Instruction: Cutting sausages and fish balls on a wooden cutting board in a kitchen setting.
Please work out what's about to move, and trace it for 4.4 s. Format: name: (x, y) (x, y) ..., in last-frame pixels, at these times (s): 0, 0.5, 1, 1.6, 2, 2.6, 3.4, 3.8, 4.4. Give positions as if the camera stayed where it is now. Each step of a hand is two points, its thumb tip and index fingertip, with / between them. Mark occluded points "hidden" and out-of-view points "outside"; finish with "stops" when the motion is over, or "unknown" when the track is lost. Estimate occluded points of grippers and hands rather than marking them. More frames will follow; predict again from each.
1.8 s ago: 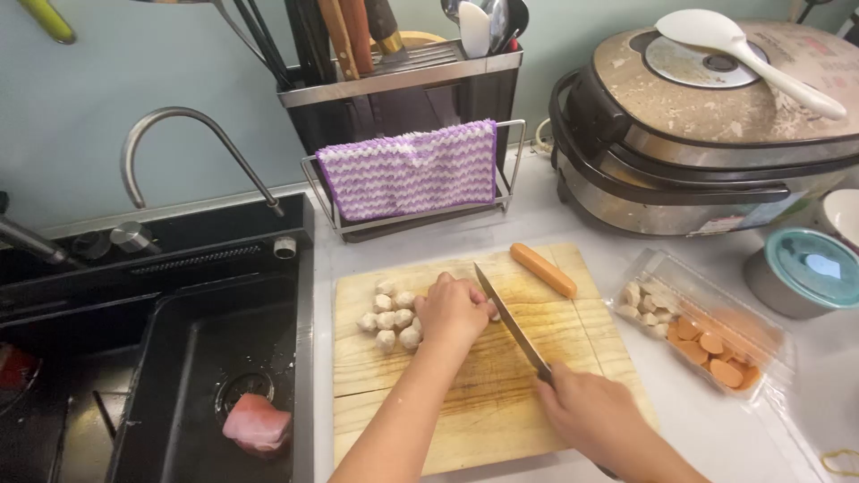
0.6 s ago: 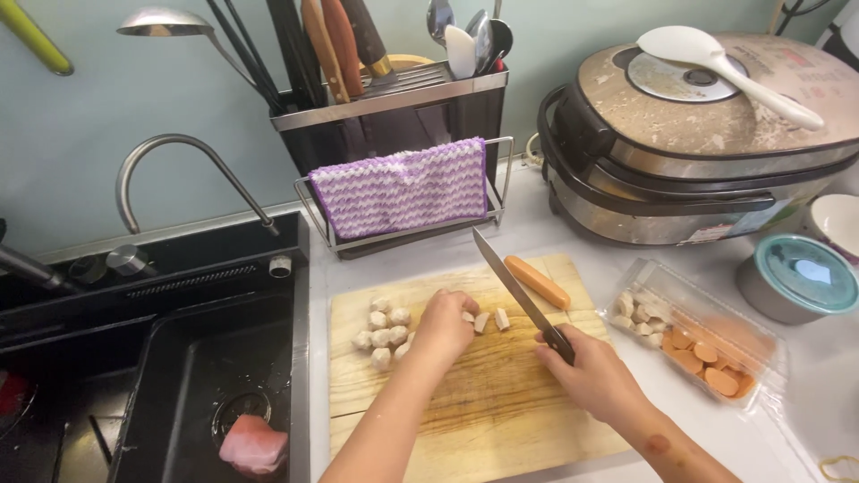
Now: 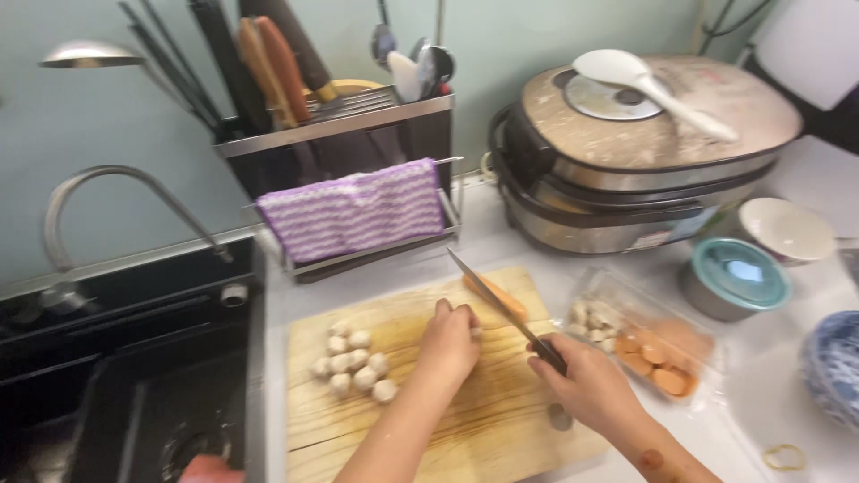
kitchen knife with dark wooden handle: (521, 327) (632, 277) (518, 323) (501, 347) (508, 345) (483, 380) (494, 385) (468, 386) (494, 377)
pale fish ball: (475, 331) (631, 315) hidden hidden hidden hidden hidden hidden hidden
pale fish ball: hidden hidden hidden (410, 337) (430, 325) (433, 342) (423, 338) (429, 337) (433, 332)
left hand: (474, 332)/(473, 328) (625, 318)/(629, 299) (385, 388)/(402, 351) (399, 357)/(428, 337) (444, 332)/(436, 317) (439, 340)/(430, 338) (421, 336)/(420, 332) (423, 338)/(417, 347) (421, 334)/(418, 323)
right hand: (534, 362)/(539, 350) (642, 310)/(650, 297) (525, 354)/(532, 351) (506, 377)/(511, 375) (502, 372)/(516, 386) (491, 406)/(511, 409) (502, 410)/(523, 424) (475, 409)/(498, 416) (506, 407)/(528, 415)

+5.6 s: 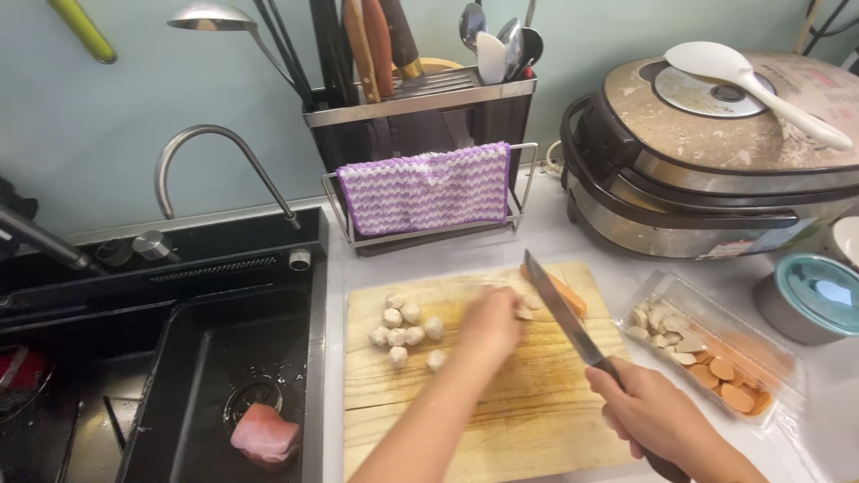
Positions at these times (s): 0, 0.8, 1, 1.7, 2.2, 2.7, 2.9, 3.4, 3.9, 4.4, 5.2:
kitchen knife with dark wooden handle: (587, 347) (556, 356) (540, 360) (524, 365) (544, 375) (518, 373) (518, 372) (554, 368) (548, 373) (574, 377) (562, 359)
pale fish ball: (436, 360) (497, 323) (496, 324) (492, 321) (481, 325) (486, 328) (491, 330) (502, 323) (507, 324) (511, 322) (519, 320)
left hand: (524, 328)/(518, 314) (498, 330)/(492, 315) (498, 327)/(487, 320) (491, 322)/(482, 325) (474, 322)/(475, 320) (478, 327)/(469, 330) (477, 324)/(468, 327) (497, 325)/(487, 322) (504, 327)/(494, 326) (499, 319)/(490, 321) (456, 361)/(459, 352)
right hand: (586, 370)/(599, 400) (556, 377)/(573, 401) (547, 385)/(569, 398) (528, 386)/(551, 395) (552, 399)/(570, 413) (523, 394)/(544, 401) (521, 387)/(543, 410) (558, 390)/(577, 421) (555, 397)/(579, 412) (586, 402)/(605, 432) (565, 380)/(587, 413)

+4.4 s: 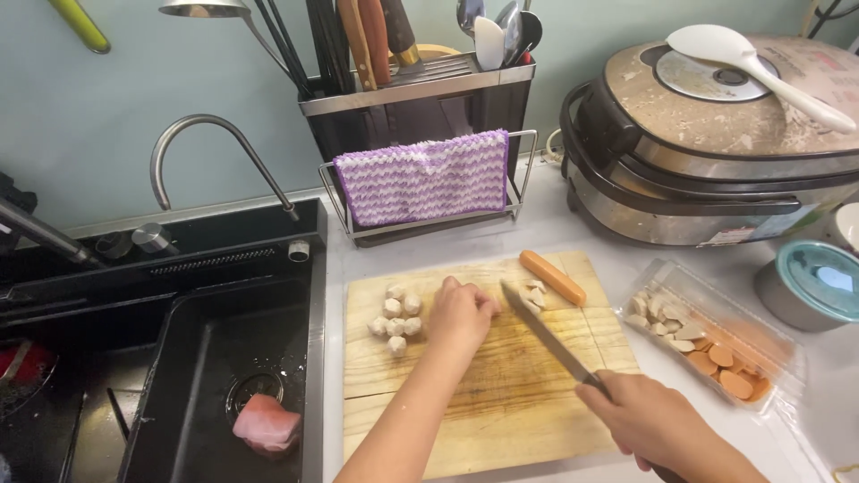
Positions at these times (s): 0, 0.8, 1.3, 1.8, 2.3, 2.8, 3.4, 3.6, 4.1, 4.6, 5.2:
kitchen knife with dark wooden handle: (570, 364) (558, 346) (536, 350) (522, 356) (542, 365) (514, 359) (509, 358) (513, 363) (574, 346) (541, 351) (524, 354)
pale fish ball: hidden (459, 343) (488, 310) (482, 312) (471, 312) (474, 314) (471, 318) (469, 312) (509, 326) (496, 306) (491, 311)
left hand: (496, 307)/(487, 309) (453, 348)/(456, 340) (485, 308)/(476, 316) (482, 310)/(474, 318) (461, 311)/(461, 309) (471, 307)/(460, 318) (467, 317)/(461, 323) (470, 316)/(464, 322) (514, 331)/(506, 323) (489, 310)/(478, 310) (485, 308)/(479, 306)
right hand: (582, 387)/(601, 416) (561, 366)/(582, 398) (538, 369)/(558, 397) (522, 375)/(546, 390) (546, 387)/(567, 414) (516, 377)/(537, 394) (512, 376)/(534, 389) (511, 379)/(538, 396) (573, 367)/(593, 399) (540, 369)/(558, 396) (522, 368)/(544, 388)

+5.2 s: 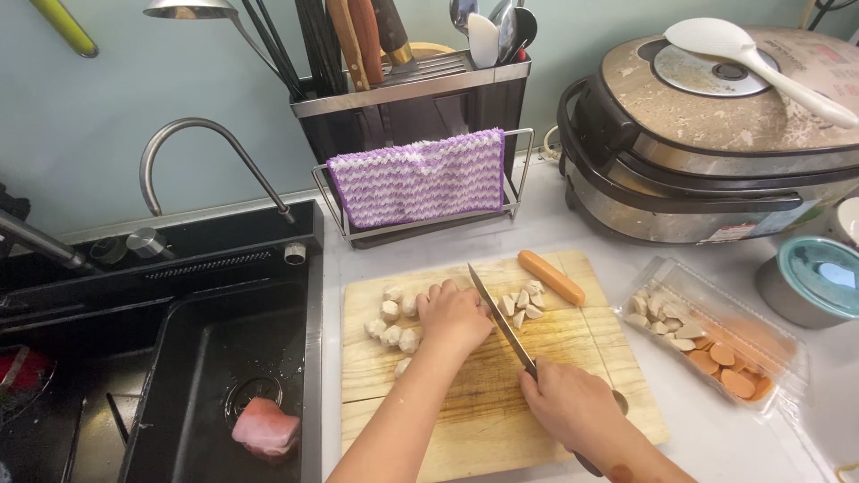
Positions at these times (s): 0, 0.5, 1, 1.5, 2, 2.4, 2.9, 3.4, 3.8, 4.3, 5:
kitchen knife with dark wooden handle: (525, 357) (576, 345) (596, 338) (551, 335) (568, 324) (551, 324) (575, 330) (575, 330) (575, 330) (575, 330) (569, 325)
clear plastic clamshell box: (710, 334) (710, 334) (710, 334) (710, 334) (710, 334) (710, 334) (748, 324) (742, 329) (745, 320) (758, 328) (714, 340)
pale fish ball: (530, 298) (530, 298) (509, 300) (488, 303) hidden hidden hidden hidden hidden hidden hidden
pale fish ball: (513, 310) (513, 310) (498, 313) (484, 315) hidden hidden hidden hidden hidden hidden hidden
pale fish ball: (491, 314) (489, 317) (486, 319) (484, 322) (482, 297) (520, 329) (652, 287) (690, 297) hidden hidden hidden
left hand: (485, 311)/(478, 309) (523, 322)/(487, 290) (551, 308)/(537, 289) (476, 277)/(491, 267) (504, 296)/(499, 296) (516, 328)/(516, 319) (681, 297)/(669, 290) (693, 307)/(705, 282) (556, 334)/(550, 325) (694, 313)/(693, 306) (420, 312)/(431, 311)
right hand: (523, 372)/(545, 392) (571, 367)/(588, 396) (591, 358)/(609, 388) (560, 355)/(558, 382) (566, 341)/(582, 366) (567, 354)/(586, 329) (749, 308)/(749, 292) (714, 319)/(715, 293) (701, 308)/(700, 285) (729, 311)/(725, 293) (594, 371)/(605, 355)

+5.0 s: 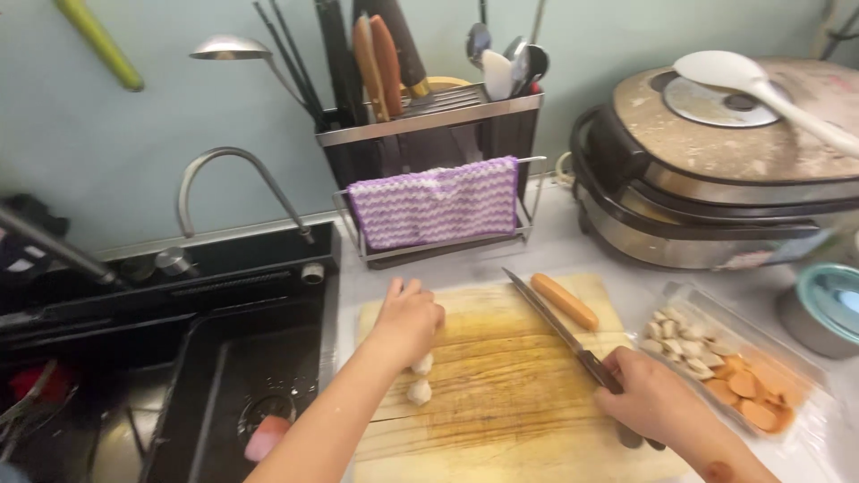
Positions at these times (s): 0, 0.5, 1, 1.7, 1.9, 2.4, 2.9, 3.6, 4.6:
kitchen knife with dark wooden handle: (573, 345) (549, 359) (541, 375) (548, 399) (538, 391) (581, 408) (545, 380) (517, 388) (569, 390)
pale fish ball: hidden (506, 335) (502, 340) (509, 358) (505, 353) (492, 337) (475, 336) (476, 344) (529, 346)
left hand: (426, 332)/(436, 331) (509, 339)/(503, 330) (501, 335)/(501, 337) (495, 343)/(491, 343) (511, 361)/(494, 348) (502, 347)/(488, 333) (477, 333)/(469, 333) (472, 344)/(472, 356) (533, 347)/(519, 344)
right hand: (599, 392)/(610, 376) (559, 392)/(575, 398) (556, 411)/(574, 410) (569, 442)/(591, 442) (556, 430)/(574, 427) (608, 441)/(619, 456) (558, 413)/(578, 442) (529, 422)/(551, 425) (583, 429)/(606, 438)

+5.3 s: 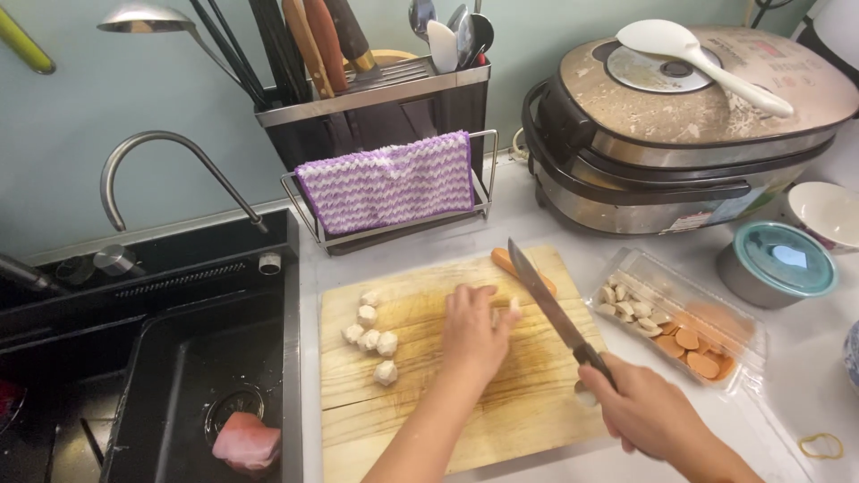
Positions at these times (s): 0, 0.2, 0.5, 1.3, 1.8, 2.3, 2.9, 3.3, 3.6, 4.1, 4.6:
kitchen knife with dark wooden handle: (572, 337) (571, 327) (574, 332) (542, 339) (545, 324) (550, 326) (550, 326) (550, 326) (546, 320) (524, 341) (508, 357)
clear plastic clamshell box: (676, 318) (676, 318) (676, 318) (720, 313) (708, 309) (705, 297) (724, 307) (687, 320) stops
pale fish ball: (513, 306) (520, 312) (514, 310) (500, 305) (498, 309) (530, 302) hidden hidden hidden hidden hidden
pale fish ball: (370, 298) (370, 298) (370, 298) (370, 298) (370, 298) (370, 298) (370, 298) (377, 296) (381, 295) (475, 313) (466, 316)
left hand: (514, 313)/(498, 297) (521, 321)/(521, 306) (492, 310)/(504, 302) (683, 268)/(675, 253) (514, 303)/(504, 289) (565, 287)/(555, 281) (678, 298)/(672, 277) (440, 277)/(447, 266) (378, 304)/(382, 291) (475, 312)/(465, 314) (468, 312)/(459, 319)
right hand: (584, 371)/(588, 394) (582, 354)/(593, 380) (590, 359)/(596, 380) (591, 394)/(603, 395) (573, 354)/(589, 343) (701, 316)/(698, 298) (698, 294)/(694, 289) (594, 357)/(601, 331) (566, 361)/(573, 344) (537, 383)/(548, 379) (517, 392)/(536, 388)

